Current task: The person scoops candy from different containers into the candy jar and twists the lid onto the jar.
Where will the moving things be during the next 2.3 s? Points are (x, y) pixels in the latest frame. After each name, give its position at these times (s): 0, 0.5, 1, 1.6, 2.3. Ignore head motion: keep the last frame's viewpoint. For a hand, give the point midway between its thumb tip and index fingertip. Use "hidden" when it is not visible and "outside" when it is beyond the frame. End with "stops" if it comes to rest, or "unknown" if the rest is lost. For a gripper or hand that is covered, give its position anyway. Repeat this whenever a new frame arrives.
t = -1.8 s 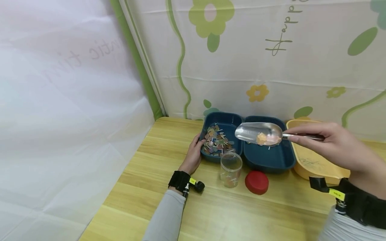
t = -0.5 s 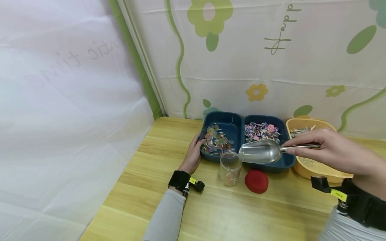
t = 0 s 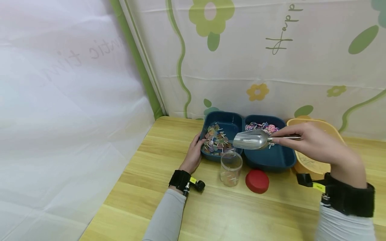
metal scoop: (256, 139) (228, 147) (220, 148) (221, 142) hidden
right hand: (275, 142) (238, 149) (229, 150) (235, 144) unknown

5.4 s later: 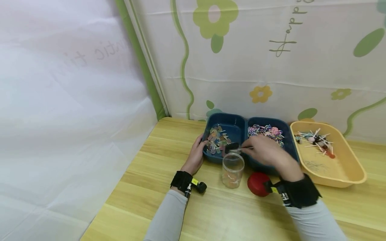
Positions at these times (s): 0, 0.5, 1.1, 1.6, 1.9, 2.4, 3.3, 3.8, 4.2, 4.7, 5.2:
metal scoop: (233, 147) (222, 151) (223, 145) (233, 128) (250, 121) (270, 133) (268, 156) (247, 146) (222, 151) (220, 147) (225, 139)
right hand: (241, 151) (232, 152) (239, 146) (252, 134) (272, 129) (298, 138) (290, 154) (261, 147) (232, 151) (234, 148) (241, 141)

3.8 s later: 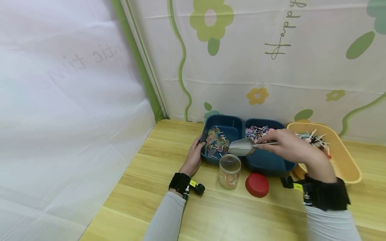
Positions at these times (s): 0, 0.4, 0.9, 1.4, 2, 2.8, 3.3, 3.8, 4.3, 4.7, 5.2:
metal scoop: (244, 147) (219, 152) (217, 148) (222, 140) (235, 126) (264, 148) (264, 154) (259, 149) (237, 147) (219, 152) (218, 150)
right hand: (258, 148) (230, 152) (231, 149) (238, 142) (256, 132) (290, 147) (288, 153) (280, 149) (250, 147) (231, 152) (231, 150)

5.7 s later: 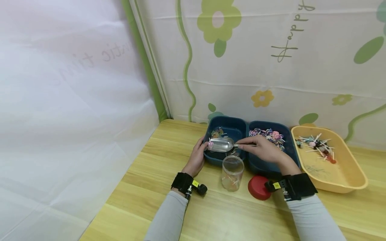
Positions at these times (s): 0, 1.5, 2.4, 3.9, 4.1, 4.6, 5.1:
metal scoop: (224, 145) (272, 137) (270, 161) (230, 149) (224, 152) (223, 151) (222, 147)
right hand: (239, 147) (300, 140) (294, 161) (239, 151) (234, 152) (236, 152) (237, 148)

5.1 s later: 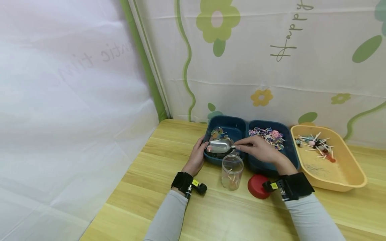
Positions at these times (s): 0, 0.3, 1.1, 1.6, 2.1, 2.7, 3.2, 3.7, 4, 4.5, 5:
metal scoop: (222, 147) (222, 144) (224, 141) (233, 128) (255, 119) (272, 139) (270, 157) (270, 157) (269, 157) (255, 146) (230, 152)
right hand: (237, 148) (237, 146) (238, 144) (250, 134) (278, 127) (301, 143) (295, 156) (294, 157) (293, 155) (274, 149) (240, 155)

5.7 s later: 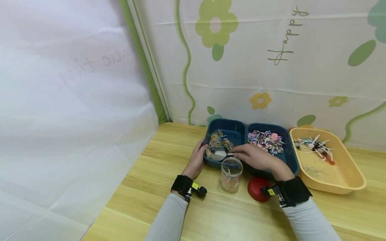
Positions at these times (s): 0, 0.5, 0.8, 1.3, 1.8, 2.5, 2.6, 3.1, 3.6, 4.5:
metal scoop: (220, 154) (222, 147) (223, 145) (235, 125) (256, 127) (268, 160) (267, 160) (268, 158) (250, 151) (222, 153)
right hand: (233, 155) (238, 150) (239, 148) (255, 134) (282, 135) (292, 159) (291, 160) (292, 157) (259, 152) (232, 154)

